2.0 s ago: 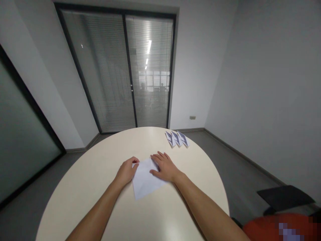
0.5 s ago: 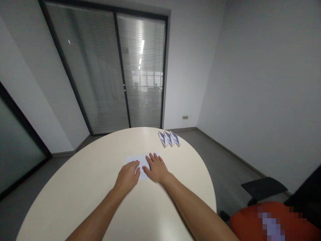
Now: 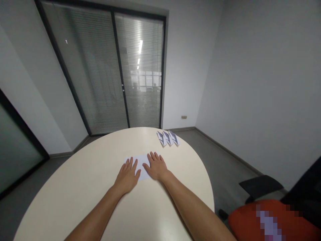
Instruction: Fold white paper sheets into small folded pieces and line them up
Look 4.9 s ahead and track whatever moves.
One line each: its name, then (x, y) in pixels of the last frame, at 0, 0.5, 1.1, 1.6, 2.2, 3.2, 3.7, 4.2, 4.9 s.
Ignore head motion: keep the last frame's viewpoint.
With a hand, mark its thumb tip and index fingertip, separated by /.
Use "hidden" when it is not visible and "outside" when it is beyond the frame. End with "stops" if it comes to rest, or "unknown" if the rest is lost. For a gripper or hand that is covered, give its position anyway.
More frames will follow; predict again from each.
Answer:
left hand: (139, 170)/(136, 161) (139, 170)/(136, 161) (138, 169)/(137, 160) (135, 168)/(134, 161) (139, 169)/(135, 161) (136, 170)/(135, 161) (137, 171)/(137, 162) (137, 171)/(137, 160) (130, 168)/(127, 159)
right hand: (144, 164)/(148, 154) (140, 166)/(143, 157) (140, 166)/(144, 156) (139, 167)/(142, 157) (141, 167)/(144, 156) (140, 167)/(144, 155) (138, 168)/(141, 157) (140, 167)/(144, 155) (140, 166)/(145, 155)

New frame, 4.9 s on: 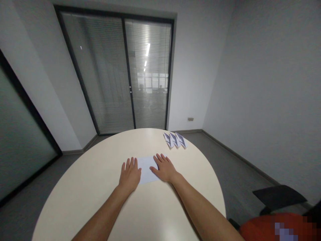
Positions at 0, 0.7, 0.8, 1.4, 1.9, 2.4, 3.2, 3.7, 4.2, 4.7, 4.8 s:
white paper sheet: (147, 169) (145, 164) (146, 163) (146, 161) (146, 161) (150, 157) (152, 177) (143, 166) (143, 164) (146, 168) (146, 171)
left hand: (140, 168)/(137, 159) (147, 174)/(141, 160) (146, 176)/(144, 162) (145, 170)/(146, 171) (141, 173)/(145, 168) (134, 159)/(136, 159) (137, 163)/(140, 161) (142, 170)/(142, 164) (142, 173)/(143, 163) (143, 166)/(146, 166) (143, 165)/(145, 161)
right hand: (150, 167)/(154, 157) (151, 177)/(148, 165) (151, 177)/(149, 165) (153, 172)/(148, 170) (157, 165)/(153, 164) (160, 158)/(160, 157) (159, 159)/(159, 154) (151, 169)/(147, 160) (145, 183)/(144, 165) (149, 179)/(146, 168) (148, 182)/(145, 171)

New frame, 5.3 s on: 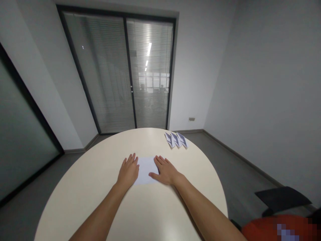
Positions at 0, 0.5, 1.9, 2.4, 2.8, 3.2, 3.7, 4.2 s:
white paper sheet: (146, 170) (148, 168) (147, 167) (150, 167) (147, 164) (146, 162) stops
left hand: (138, 165)/(138, 158) (146, 170)/(148, 162) (143, 168)/(141, 160) (147, 174)/(150, 164) (144, 169)/(146, 163) (148, 174)/(150, 171) stops
right hand: (149, 174)/(154, 158) (150, 171)/(148, 161) (151, 171)/(151, 160) (156, 166)/(155, 158) (155, 173)/(151, 166) (154, 179)/(151, 166) (156, 175)/(152, 169) (157, 173)/(153, 172)

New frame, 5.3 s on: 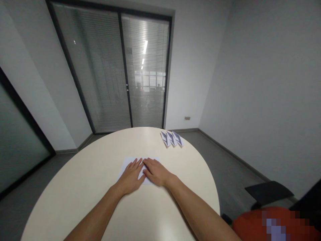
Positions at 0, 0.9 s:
left hand: (144, 174)/(145, 162) (139, 168)/(136, 160)
right hand: (145, 171)/(142, 161) (145, 169)/(150, 157)

